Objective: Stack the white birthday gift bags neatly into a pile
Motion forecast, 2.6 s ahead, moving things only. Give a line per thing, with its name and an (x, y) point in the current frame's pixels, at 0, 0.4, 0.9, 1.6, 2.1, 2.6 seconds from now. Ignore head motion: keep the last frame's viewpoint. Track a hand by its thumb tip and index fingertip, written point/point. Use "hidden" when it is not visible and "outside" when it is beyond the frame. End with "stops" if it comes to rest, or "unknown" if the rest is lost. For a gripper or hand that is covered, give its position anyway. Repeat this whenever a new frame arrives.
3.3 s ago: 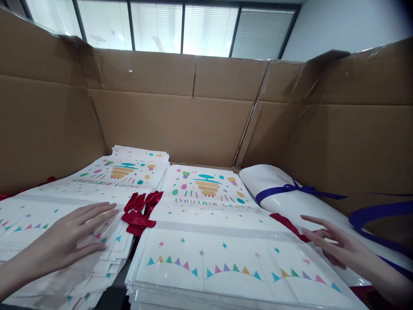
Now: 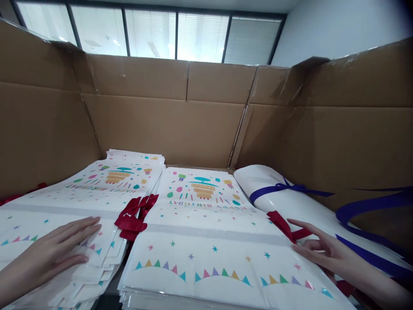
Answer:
left hand: (88, 249)/(101, 226) (128, 281)/(145, 253) (142, 265)/(152, 271) (153, 278)/(165, 244) (147, 262)/(164, 261) (152, 270)/(167, 270)
right hand: (291, 240)/(287, 223) (206, 293)/(193, 254) (203, 270)/(198, 281) (200, 257)/(199, 268) (193, 280)/(185, 271) (185, 269)/(171, 262)

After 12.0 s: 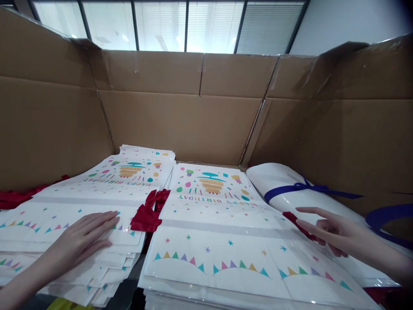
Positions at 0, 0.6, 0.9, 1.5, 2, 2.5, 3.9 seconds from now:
white birthday gift bag: (100, 195) (98, 190) (99, 193) (154, 199) (230, 221) (232, 220) (225, 225)
left hand: (108, 240)/(119, 220) (93, 216)/(98, 211) (91, 221)/(106, 215) (106, 247)/(125, 238) (191, 288)/(202, 279) (208, 291)/(217, 285) (178, 250)/(184, 257)
right hand: (295, 221)/(293, 212) (211, 200)/(210, 201) (164, 191)/(162, 205) (214, 211)/(212, 200) unknown

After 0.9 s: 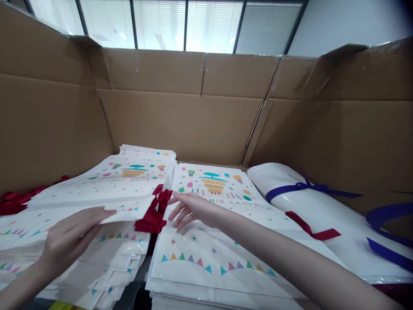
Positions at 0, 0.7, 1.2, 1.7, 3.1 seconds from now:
white birthday gift bag: (103, 195) (158, 200) (238, 222) (239, 221) (232, 225)
left hand: (97, 223)/(111, 217) (111, 250)/(131, 240) (204, 292)/(213, 281) (221, 294)/(228, 287) (188, 252)/(193, 259)
right hand: (170, 192)/(168, 206) (221, 212)/(218, 201) unknown

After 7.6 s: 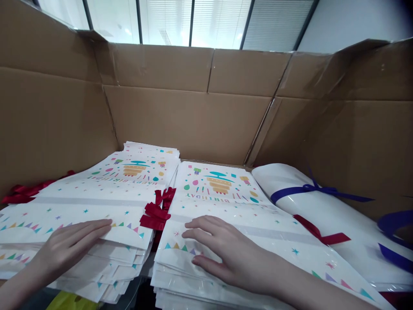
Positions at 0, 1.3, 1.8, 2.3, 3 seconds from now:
white birthday gift bag: (105, 194) (103, 189) (176, 201) (237, 225) (237, 223)
left hand: (92, 237)/(111, 228) (91, 220)/(91, 220) (98, 250)/(121, 240) (203, 274)/(214, 274) (211, 271)/(218, 275)
right hand: (196, 259)/(183, 242) (145, 194)/(146, 187) (247, 204)/(239, 189) (333, 249)/(318, 230) (241, 271)/(245, 288)

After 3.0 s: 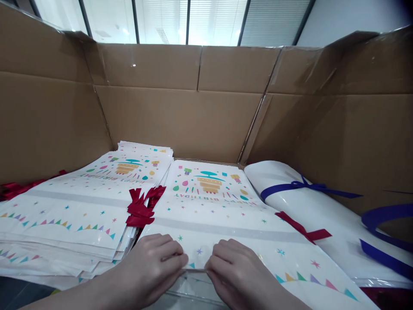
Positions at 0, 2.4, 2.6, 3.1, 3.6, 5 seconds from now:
white birthday gift bag: (216, 220) (219, 221) (219, 222) (219, 224) (217, 224) (202, 210)
left hand: (181, 265)/(188, 269) (201, 243)/(201, 226) (199, 238)/(197, 224) unknown
right hand: (212, 265)/(215, 281) (198, 266)/(166, 231) (197, 267)/(165, 232) (197, 263)/(167, 232) (187, 260)/(167, 235) unknown

